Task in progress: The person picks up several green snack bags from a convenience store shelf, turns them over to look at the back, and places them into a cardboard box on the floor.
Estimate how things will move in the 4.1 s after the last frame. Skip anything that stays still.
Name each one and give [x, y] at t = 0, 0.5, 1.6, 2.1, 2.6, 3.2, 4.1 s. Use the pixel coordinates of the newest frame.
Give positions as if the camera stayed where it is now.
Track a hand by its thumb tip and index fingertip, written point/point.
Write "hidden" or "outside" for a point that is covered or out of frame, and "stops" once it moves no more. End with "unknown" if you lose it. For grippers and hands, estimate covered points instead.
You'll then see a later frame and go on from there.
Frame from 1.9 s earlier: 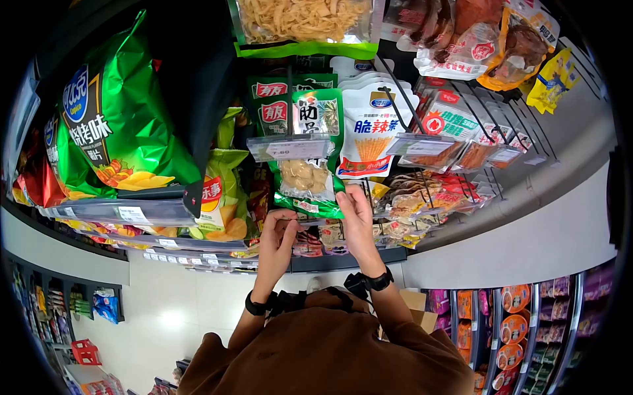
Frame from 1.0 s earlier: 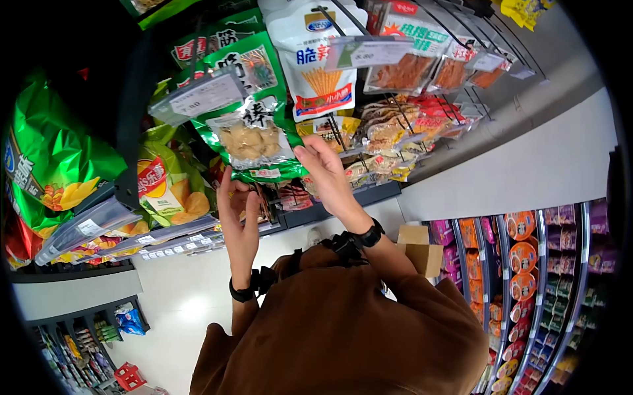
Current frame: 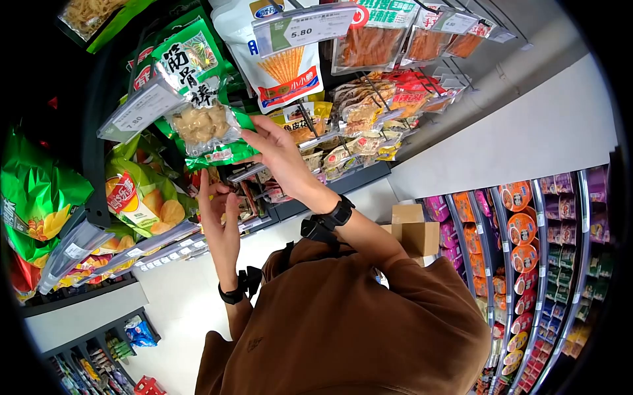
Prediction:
green snack bag: [194, 99] [197, 98] [196, 135] [196, 142] [203, 144] [198, 151] [223, 167]
left hand: [233, 195]/[205, 169] [234, 199]/[209, 174] [205, 211]/[208, 202] [197, 216]/[206, 209] [201, 212]/[209, 201] [201, 221]/[204, 208] [228, 225]/[225, 212]
right hand: [246, 131]/[238, 121] [248, 135]/[241, 120] [261, 184]/[258, 175] [263, 193]/[253, 185] [273, 197]/[264, 177] [255, 185]/[252, 150] [271, 192]/[264, 164]

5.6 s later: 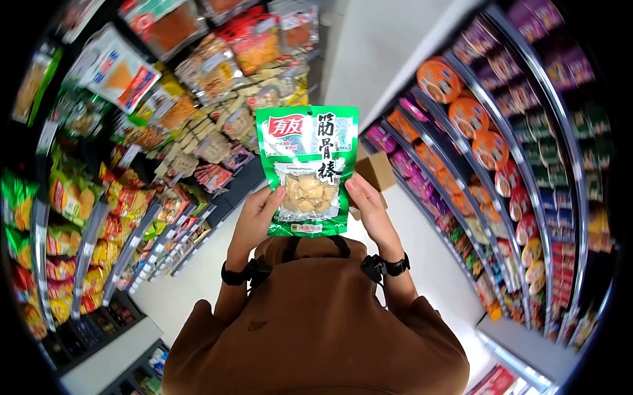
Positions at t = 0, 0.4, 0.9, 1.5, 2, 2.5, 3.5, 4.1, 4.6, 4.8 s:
green snack bag: [308, 170] [345, 173] [351, 152] [349, 162] [357, 177] [359, 185] [333, 192] [333, 202] [348, 179] [346, 188]
left hand: [281, 186]/[288, 193] [359, 188]/[359, 190] [365, 153]/[366, 158] [347, 150]/[355, 139] [349, 161]/[355, 155] [357, 167]/[360, 162] [345, 177]/[346, 176] [343, 182]/[342, 173] [356, 166]/[354, 156] [350, 166]/[347, 163]
right hand: [349, 179]/[334, 177] [408, 209]/[400, 202] [419, 200]/[421, 189] [351, 166]/[368, 147] [367, 175]/[367, 167] [365, 177]/[370, 174] [356, 192]/[356, 187] [357, 196]/[356, 197] [369, 188]/[369, 191] [368, 188]/[365, 189]

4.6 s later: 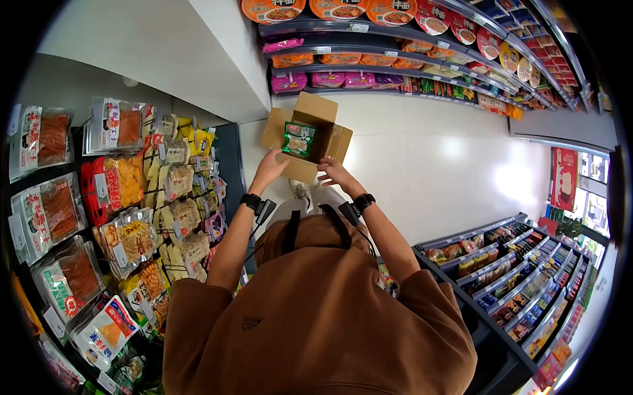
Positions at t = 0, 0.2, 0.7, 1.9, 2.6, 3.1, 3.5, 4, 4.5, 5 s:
left hand: [289, 157]/[280, 147] [285, 162]/[281, 158] [300, 178]/[299, 175] [230, 295]/[231, 286] [189, 351]/[191, 346] [158, 372]/[156, 368] [145, 375]/[142, 378] [131, 372]/[126, 383] [131, 373]/[127, 383] [135, 376]/[132, 384]
right hand: [319, 163]/[322, 158] [318, 165]/[317, 163] [319, 176]/[316, 176] [228, 302]/[231, 299] [172, 352]/[183, 352] [152, 372]/[149, 369] [134, 378]/[122, 373] [114, 375]/[92, 362] [119, 381]/[89, 357] [121, 383]/[112, 374]

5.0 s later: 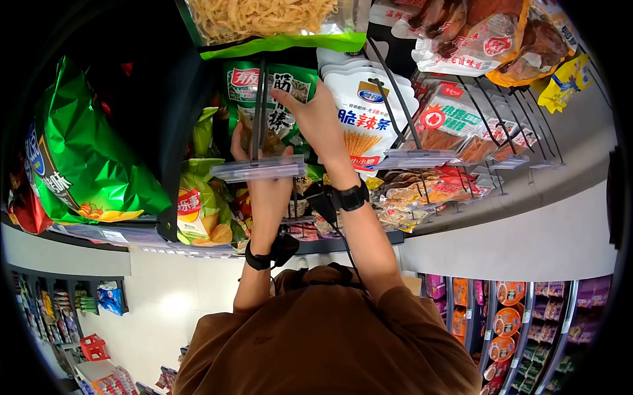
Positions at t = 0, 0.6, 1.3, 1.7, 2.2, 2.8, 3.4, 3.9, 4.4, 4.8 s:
green snack bag: [269, 111] [271, 137] [283, 175] [280, 184] [279, 186] [280, 182] [278, 178] [279, 186] [285, 207] [302, 222]
green snack bag: hidden [261, 114] [259, 141] [258, 149] [257, 148] [269, 148] stops
left hand: [290, 148]/[265, 122] [298, 186]/[268, 153] [300, 214]/[272, 179] [301, 226]/[274, 192] [300, 225]/[272, 192] [285, 220]/[263, 191] [275, 224]/[255, 199] [253, 232]/[239, 212] [251, 250]/[226, 228] [291, 268]/[286, 249]
right hand: [272, 93]/[286, 79] [279, 116]/[289, 99] [291, 152]/[302, 150] [295, 165]/[302, 154] [294, 170]/[302, 156] [336, 196]/[341, 162] [309, 221]/[314, 198] [312, 225]/[315, 207] [322, 250]/[320, 231] [337, 264]/[338, 248]

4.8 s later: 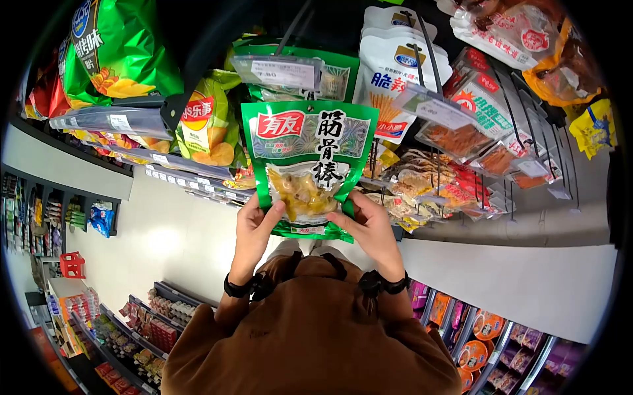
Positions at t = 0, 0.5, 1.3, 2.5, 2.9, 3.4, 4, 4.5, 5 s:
green snack bag: [307, 166] [291, 219] [334, 347] outside [435, 382] [438, 362] [439, 369] [440, 385] [428, 382]
left hand: [280, 203]/[281, 184] [256, 245]/[262, 224] [298, 351]/[305, 342] outside [423, 384]/[431, 374] unknown
right hand: [329, 214]/[335, 200] [318, 259]/[316, 244] [331, 366]/[332, 359] outside outside [414, 392]/[421, 384] [417, 394]/[426, 387] [415, 392]/[429, 383] [417, 392]/[425, 382]

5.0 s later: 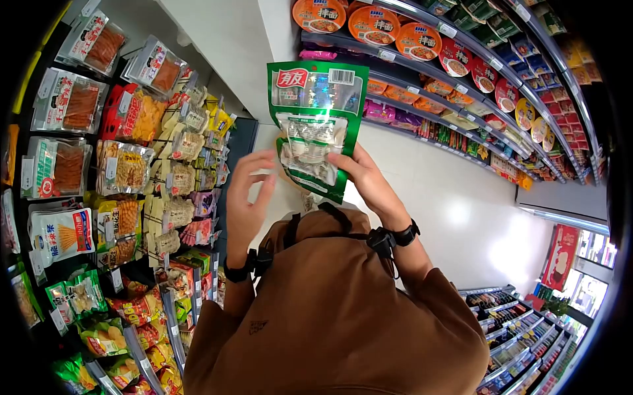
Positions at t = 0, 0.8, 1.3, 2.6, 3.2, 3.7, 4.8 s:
green snack bag: [316, 128] [302, 148] [281, 135] [319, 159] [286, 170] [310, 173] [313, 152]
left hand: [276, 176]/[276, 165] [281, 188]/[274, 177] [276, 176]/[272, 166] [281, 173]/[282, 167] [264, 167]/[264, 164] [295, 165]/[291, 159] [311, 162]/[305, 157]
right hand: [332, 152]/[324, 131] [329, 173]/[316, 163] [343, 167]/[336, 147] [324, 176]/[316, 172] [305, 183]/[301, 179] [324, 169]/[325, 170] [319, 159]/[317, 163]

